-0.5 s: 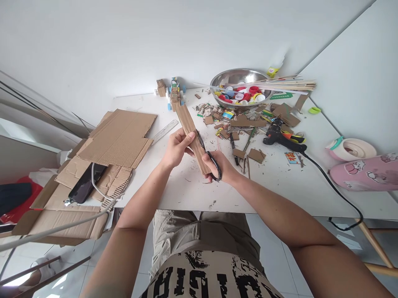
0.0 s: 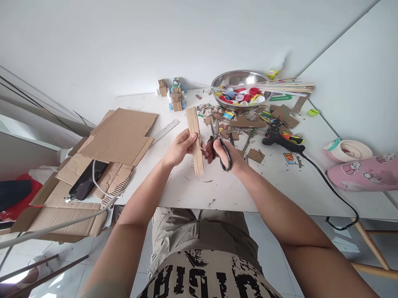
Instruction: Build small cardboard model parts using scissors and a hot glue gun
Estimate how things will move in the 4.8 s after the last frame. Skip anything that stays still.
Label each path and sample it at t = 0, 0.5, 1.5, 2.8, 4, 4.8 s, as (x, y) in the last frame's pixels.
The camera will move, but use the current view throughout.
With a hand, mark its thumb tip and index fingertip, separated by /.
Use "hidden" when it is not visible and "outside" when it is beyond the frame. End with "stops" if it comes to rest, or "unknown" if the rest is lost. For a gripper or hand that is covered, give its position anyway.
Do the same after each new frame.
black-handled scissors: (218, 145) (240, 131) (214, 153) (214, 156) (211, 159) (210, 159)
brown cardboard strip: (195, 141) (216, 128) (213, 129) (212, 128) (198, 143) (198, 145)
left hand: (200, 133)/(195, 140) (207, 142)/(195, 149) (207, 144)/(193, 147) (205, 143)/(195, 145) (201, 157)/(212, 147) (202, 152)/(212, 151)
right hand: (212, 139)/(208, 154) (221, 128)/(220, 139) (192, 153)/(212, 163) (188, 152)/(213, 161) (187, 163)/(215, 167) (187, 163)/(213, 165)

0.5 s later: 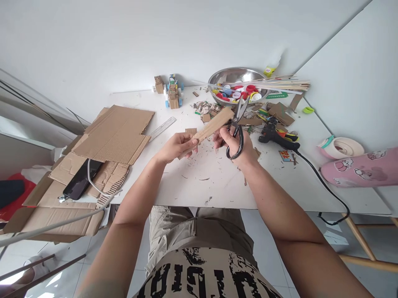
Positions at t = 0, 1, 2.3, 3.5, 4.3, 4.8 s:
black-handled scissors: (236, 128) (211, 151) (211, 153) (208, 157) (206, 156) (209, 154)
brown cardboard strip: (213, 125) (209, 126) (209, 126) (195, 141) stops
left hand: (204, 140)/(192, 147) (204, 141)/(190, 145) (202, 140)/(192, 143) (198, 155)/(209, 145) (198, 150)/(209, 149) (191, 154)/(206, 134)
right hand: (217, 125)/(217, 136) (189, 151)/(209, 161) (185, 150)/(210, 159) (184, 161)/(212, 165) (184, 161)/(210, 163) (188, 158)/(210, 165)

